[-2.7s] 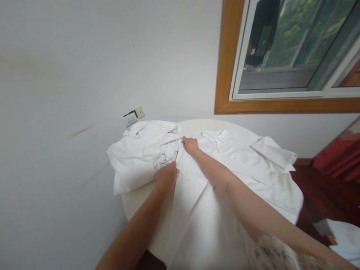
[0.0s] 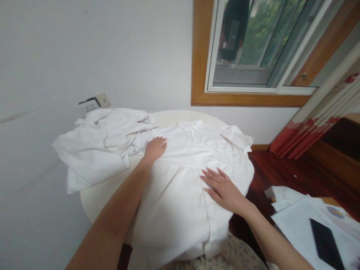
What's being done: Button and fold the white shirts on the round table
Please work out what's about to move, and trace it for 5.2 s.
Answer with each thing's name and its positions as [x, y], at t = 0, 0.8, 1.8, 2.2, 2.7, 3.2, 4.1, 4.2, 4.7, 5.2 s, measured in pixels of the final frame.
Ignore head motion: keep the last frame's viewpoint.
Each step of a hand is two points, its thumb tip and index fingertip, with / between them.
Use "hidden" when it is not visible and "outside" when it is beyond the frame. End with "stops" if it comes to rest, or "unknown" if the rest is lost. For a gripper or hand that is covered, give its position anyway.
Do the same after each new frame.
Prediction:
left hand: [165, 143]/[166, 139] [164, 143]/[165, 137] [172, 149]/[171, 143] [173, 152]/[172, 144] [173, 152]/[172, 144] [172, 151]/[172, 144] [178, 157]/[179, 149] [177, 159]/[178, 150] [152, 158]/[144, 161] [155, 163]/[150, 165]
right hand: [207, 192]/[199, 179] [214, 196]/[207, 178] [186, 204]/[180, 183] [190, 209]/[181, 191] [154, 258]/[139, 231] [161, 205]/[155, 185] [189, 163]/[189, 153] [190, 163]/[189, 154] [193, 162]/[191, 154] unknown

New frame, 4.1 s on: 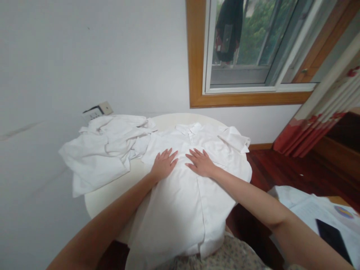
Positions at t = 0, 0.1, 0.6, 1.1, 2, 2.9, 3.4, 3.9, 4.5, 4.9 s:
white button-up shirt: [190, 184] [190, 182] [191, 183] [194, 183] [196, 175] [194, 176] [196, 176] [195, 175] [194, 177] [194, 178]
left hand: [176, 159]/[177, 151] [175, 161]/[176, 152] [150, 161]/[144, 164] [153, 165]/[149, 167] [160, 169]/[151, 175] [158, 180]/[147, 188] [150, 181]/[144, 192] [153, 193]/[142, 203] [147, 194]/[140, 209] [146, 208]/[137, 220]

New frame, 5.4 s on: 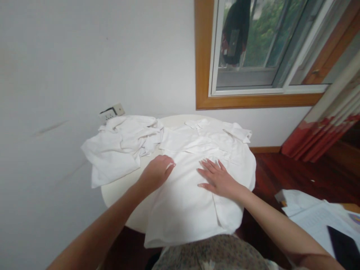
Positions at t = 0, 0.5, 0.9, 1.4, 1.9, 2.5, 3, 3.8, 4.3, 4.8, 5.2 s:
left hand: [173, 165]/[173, 167] [179, 177]/[178, 162] [187, 152]/[186, 145] [183, 146]/[179, 141] [175, 141]/[171, 137] [171, 140]/[171, 138] stops
right hand: [202, 188]/[198, 171] [199, 194]/[195, 180] [191, 154]/[193, 146] [197, 160]/[199, 149] [198, 160]/[199, 150] [182, 149]/[183, 144] [204, 156]/[203, 149] [237, 137]/[238, 138] [248, 120]/[244, 115] [234, 135]/[234, 137] [227, 124]/[225, 123]

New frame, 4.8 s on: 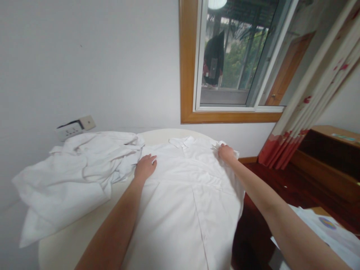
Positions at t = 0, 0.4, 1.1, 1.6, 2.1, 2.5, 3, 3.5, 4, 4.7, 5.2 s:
left hand: [155, 161]/[155, 156] [155, 161]/[155, 156] [168, 161]/[168, 164] [176, 178]/[171, 180] [171, 174]/[166, 180] [148, 191]/[140, 202] [150, 198]/[145, 202] [150, 198]/[146, 203] [162, 179]/[160, 182] [189, 185]/[192, 174] [189, 185]/[192, 173]
right hand: [220, 151]/[221, 152] [215, 141]/[212, 140] [187, 210]/[175, 206] [189, 186]/[183, 175] [207, 155]/[209, 150] [193, 168]/[191, 159] [210, 149]/[208, 145] [204, 147]/[206, 143] [205, 146]/[208, 142] [202, 144]/[204, 141] [195, 144]/[193, 142]

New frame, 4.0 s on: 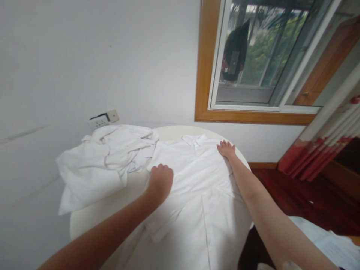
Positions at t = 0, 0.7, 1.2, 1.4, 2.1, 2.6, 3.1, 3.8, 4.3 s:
left hand: [173, 174]/[170, 178] [198, 185]/[203, 173] stops
right hand: [218, 145]/[221, 142] [215, 143]/[217, 140] [208, 143]/[206, 140] [206, 142]/[206, 140] [205, 141]/[205, 142] [206, 142]/[206, 140] [221, 154]/[220, 149] [206, 175]/[204, 166] [216, 163]/[218, 156]

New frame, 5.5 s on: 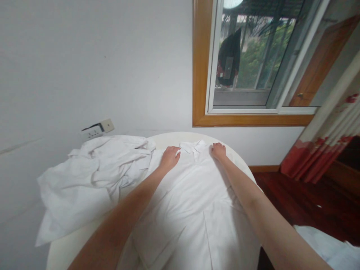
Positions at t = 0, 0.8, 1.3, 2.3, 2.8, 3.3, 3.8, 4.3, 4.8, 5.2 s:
white button-up shirt: [197, 206] [199, 201] [199, 201] [199, 198] [198, 222] [197, 239] [197, 239] [195, 229] [197, 233] [198, 237]
left hand: [180, 152]/[181, 149] [171, 151]/[171, 148] [171, 151]/[172, 150] [175, 149]/[175, 149] [169, 183]/[170, 180] [165, 184]/[174, 181] [177, 192]/[180, 193] [182, 185]/[182, 173] [164, 176]/[162, 170] [156, 184]/[158, 178]
right hand: [213, 148]/[214, 145] [210, 147]/[211, 144] [209, 148]/[207, 145] [208, 141]/[206, 139] [227, 176]/[223, 175] [234, 181]/[221, 175] [226, 181]/[223, 183] [216, 172]/[215, 164] [230, 164]/[228, 161] [239, 166]/[238, 167]

